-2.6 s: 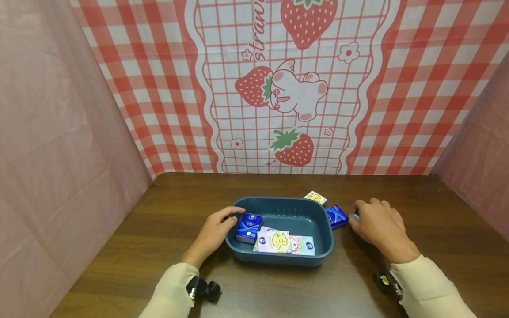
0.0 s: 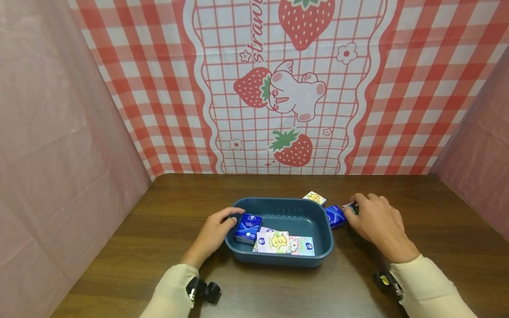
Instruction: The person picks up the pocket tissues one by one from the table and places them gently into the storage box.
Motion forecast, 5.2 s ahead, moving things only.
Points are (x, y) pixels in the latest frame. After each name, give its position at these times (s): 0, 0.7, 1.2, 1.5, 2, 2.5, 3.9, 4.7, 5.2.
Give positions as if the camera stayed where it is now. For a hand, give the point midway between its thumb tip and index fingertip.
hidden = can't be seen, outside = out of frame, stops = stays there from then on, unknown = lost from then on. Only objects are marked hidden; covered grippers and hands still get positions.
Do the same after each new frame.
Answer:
black and teal floral tissue pack: (352, 208) (351, 209) (348, 207) (347, 206) (346, 205) (344, 205) (338, 202) (331, 205) (327, 207)
right hand: (352, 204) (350, 204) (346, 203) (346, 201) (344, 200) (343, 199) (339, 194) (332, 194) (330, 196)

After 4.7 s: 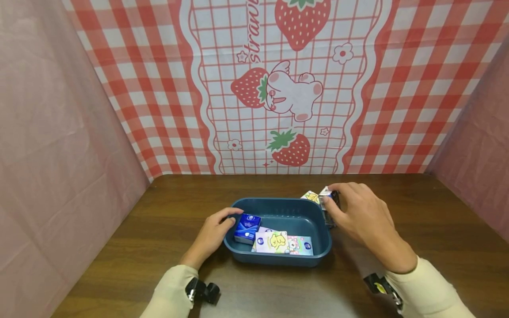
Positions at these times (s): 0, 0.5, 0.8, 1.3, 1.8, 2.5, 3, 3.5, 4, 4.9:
black and teal floral tissue pack: (328, 204) (325, 206) (322, 209) (317, 215) (313, 218) (311, 221) stops
right hand: (330, 194) (328, 196) (325, 198) (319, 201) (315, 204) (313, 208) (312, 211) stops

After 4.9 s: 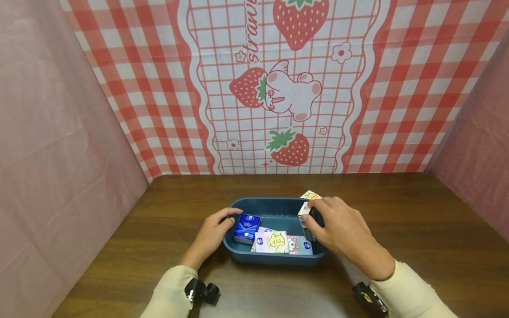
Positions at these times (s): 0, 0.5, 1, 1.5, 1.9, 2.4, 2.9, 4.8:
right hand: (310, 213) (311, 213) (309, 214) (308, 215) (307, 214) (306, 216) (307, 217) (323, 205)

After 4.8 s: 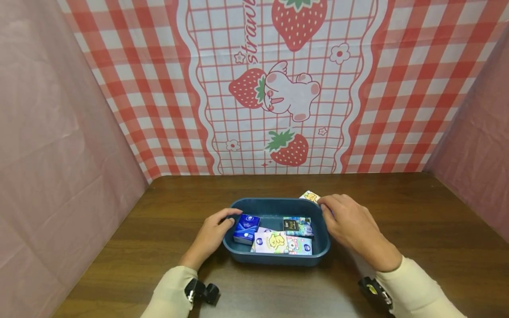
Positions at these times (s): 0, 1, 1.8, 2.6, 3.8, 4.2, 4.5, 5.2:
right hand: (323, 205) (327, 209) (325, 214) (329, 217) (330, 220) stops

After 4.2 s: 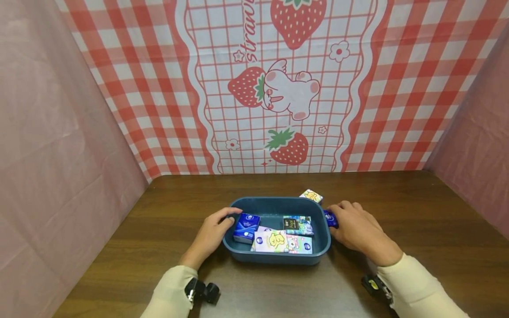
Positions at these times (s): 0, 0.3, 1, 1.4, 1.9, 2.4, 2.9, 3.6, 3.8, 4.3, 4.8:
right hand: (331, 219) (332, 218) (332, 219) (333, 218) (333, 218) (335, 217) (335, 216) (337, 213) (337, 213) stops

